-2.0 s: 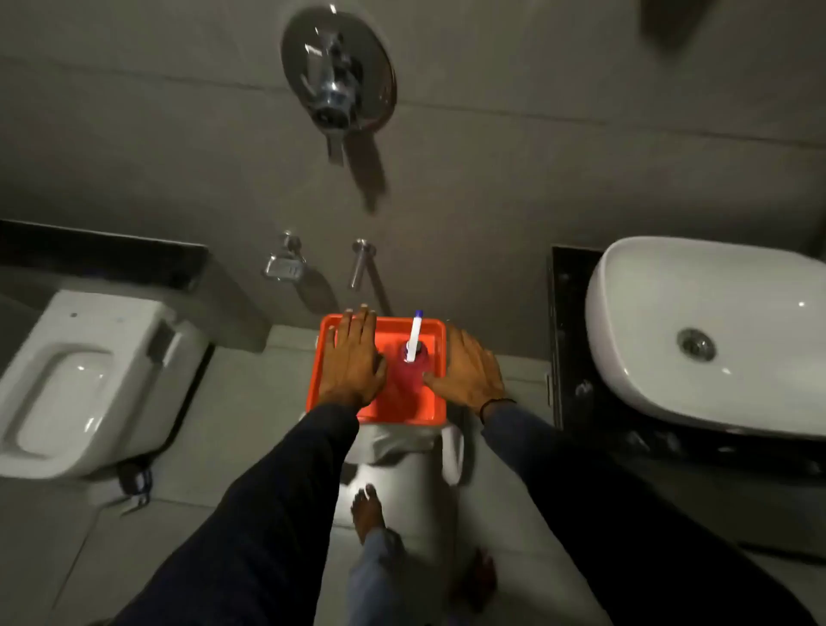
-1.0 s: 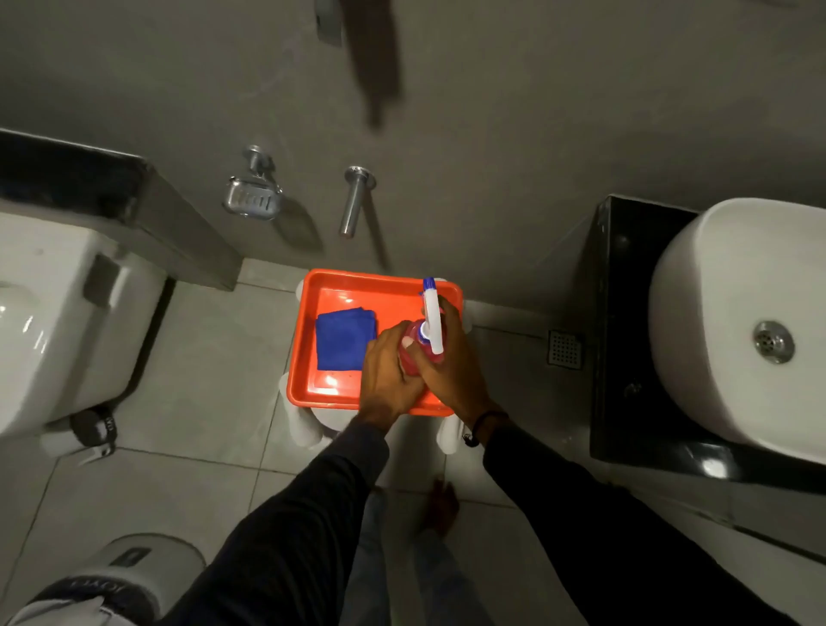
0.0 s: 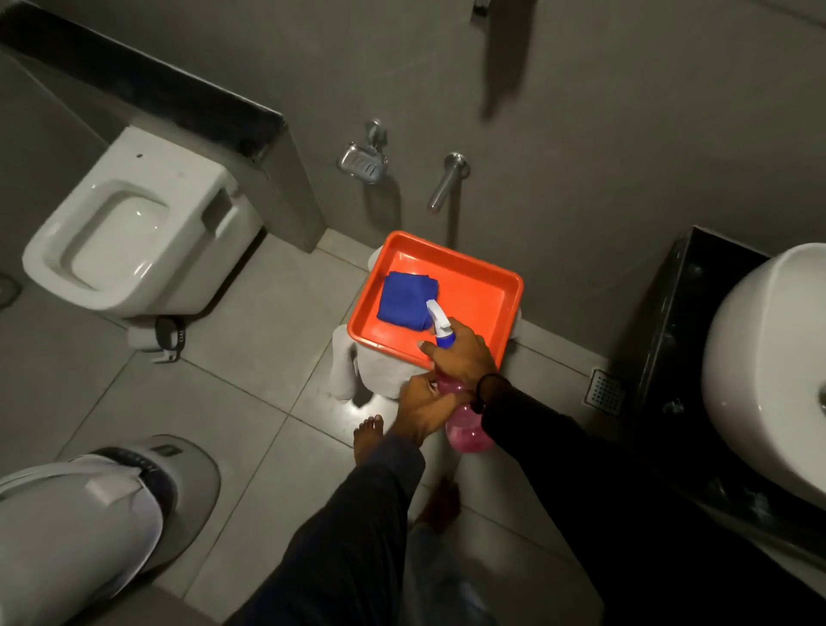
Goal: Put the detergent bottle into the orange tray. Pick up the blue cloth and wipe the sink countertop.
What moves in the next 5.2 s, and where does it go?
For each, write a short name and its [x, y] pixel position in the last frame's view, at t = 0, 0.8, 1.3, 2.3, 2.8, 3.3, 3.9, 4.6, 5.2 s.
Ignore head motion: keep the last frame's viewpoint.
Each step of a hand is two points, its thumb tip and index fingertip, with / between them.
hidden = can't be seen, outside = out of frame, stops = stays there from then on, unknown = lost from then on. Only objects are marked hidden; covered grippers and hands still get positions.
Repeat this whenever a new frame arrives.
pink detergent spray bottle: [456, 386] [444, 384] [437, 379] [476, 335] [479, 299] [476, 299] [479, 287] stops
folded blue cloth: [407, 301] [407, 301] [407, 301] [407, 301] [407, 301] [407, 301] [411, 296] [413, 304] [413, 342]
left hand: [466, 397]/[458, 388] [449, 387]/[444, 385] [447, 383]/[436, 382] [490, 350]/[468, 325] [470, 313]/[466, 290] [472, 323]/[466, 290] [393, 293]/[390, 287] [397, 286]/[394, 280] [395, 328]/[404, 324]
right hand: [420, 343]/[431, 332] [410, 339]/[429, 347] [402, 336]/[423, 341] [460, 286]/[471, 304] [465, 297]/[477, 289] [464, 297]/[479, 290] [422, 332]/[426, 340] [421, 299]/[431, 299] [418, 347]/[423, 332]

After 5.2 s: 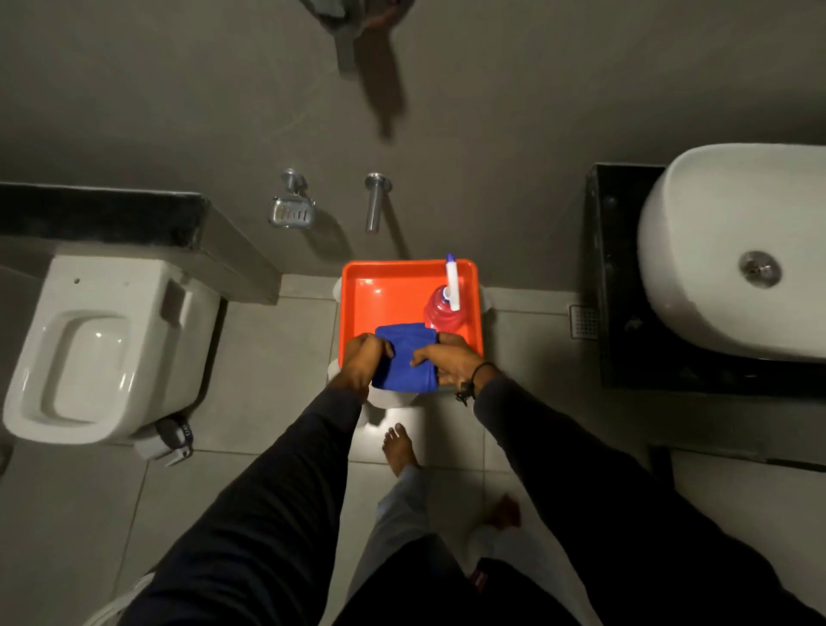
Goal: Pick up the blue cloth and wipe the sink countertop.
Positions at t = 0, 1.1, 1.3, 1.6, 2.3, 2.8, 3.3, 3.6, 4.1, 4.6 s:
folded blue cloth: [405, 358] [613, 269] [606, 237] [577, 210] [595, 214] [596, 242] [598, 193] [597, 246] [597, 230] [598, 252]
left hand: [386, 356]/[392, 350] [643, 265]/[627, 262] [625, 227]/[616, 231] [598, 201]/[586, 199] [581, 227]/[620, 189] [585, 248]/[631, 225] [593, 197]/[632, 171] [588, 248]/[636, 224] [588, 243]/[635, 216] [592, 260]/[637, 231]
right hand: [412, 364]/[411, 347] [652, 269]/[657, 252] [663, 220]/[667, 210] [675, 194]/[691, 157] [671, 194]/[683, 164] [673, 200]/[685, 167] stops

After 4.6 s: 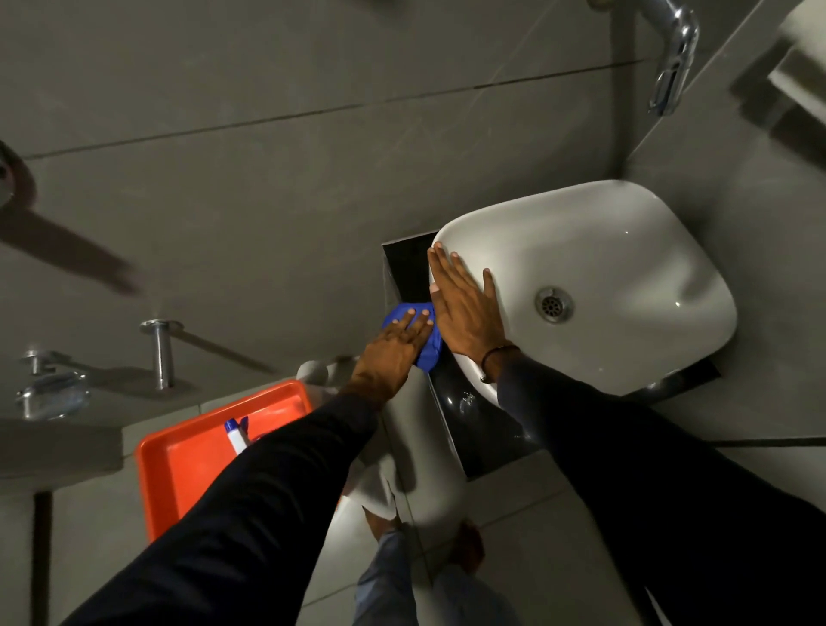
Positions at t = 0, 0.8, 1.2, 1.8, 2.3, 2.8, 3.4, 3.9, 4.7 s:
folded blue cloth: [413, 334] [430, 384] [452, 431] [462, 426] [492, 462] [495, 467] [537, 500] [554, 502] [531, 453]
left hand: [400, 355]/[430, 314] [418, 405]/[448, 361] [432, 448]/[466, 405] [451, 446]/[479, 405] [476, 488]/[518, 452] [481, 481]/[509, 450] [510, 514]/[535, 481] [530, 497]/[532, 453] [545, 406]/[552, 353]
right hand: [436, 290]/[439, 251] [458, 302]/[458, 265] [465, 346]/[459, 308] [467, 351]/[462, 313] [468, 358]/[466, 319] [546, 402]/[533, 373] [573, 489]/[530, 507] [563, 506]/[553, 488] [533, 480]/[536, 428]

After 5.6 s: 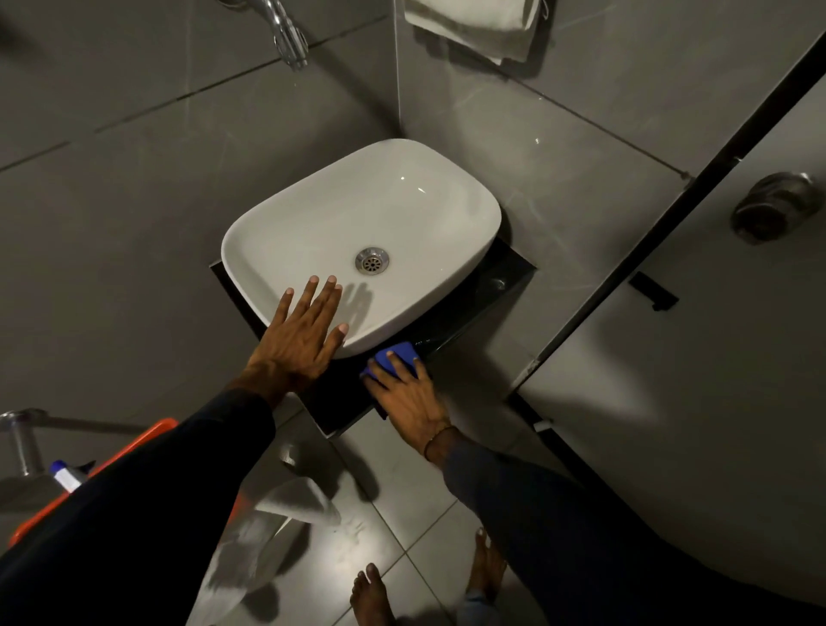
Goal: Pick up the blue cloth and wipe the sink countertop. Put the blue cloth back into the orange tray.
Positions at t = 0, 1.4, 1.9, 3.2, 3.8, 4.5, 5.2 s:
folded blue cloth: [391, 370] [510, 286] [512, 274] [464, 335] [383, 387] [208, 574] [80, 567]
left hand: [340, 324]/[334, 285] [441, 282]/[432, 248] [445, 282]/[431, 247] [422, 308]/[407, 267] [323, 372]/[305, 325] [177, 602]/[179, 598] [57, 597]/[60, 591]
right hand: [393, 409]/[368, 371] [500, 310]/[486, 272] [513, 295]/[493, 259] [457, 364]/[442, 327] [395, 391]/[381, 373] [208, 567]/[198, 562] [102, 549]/[105, 541]

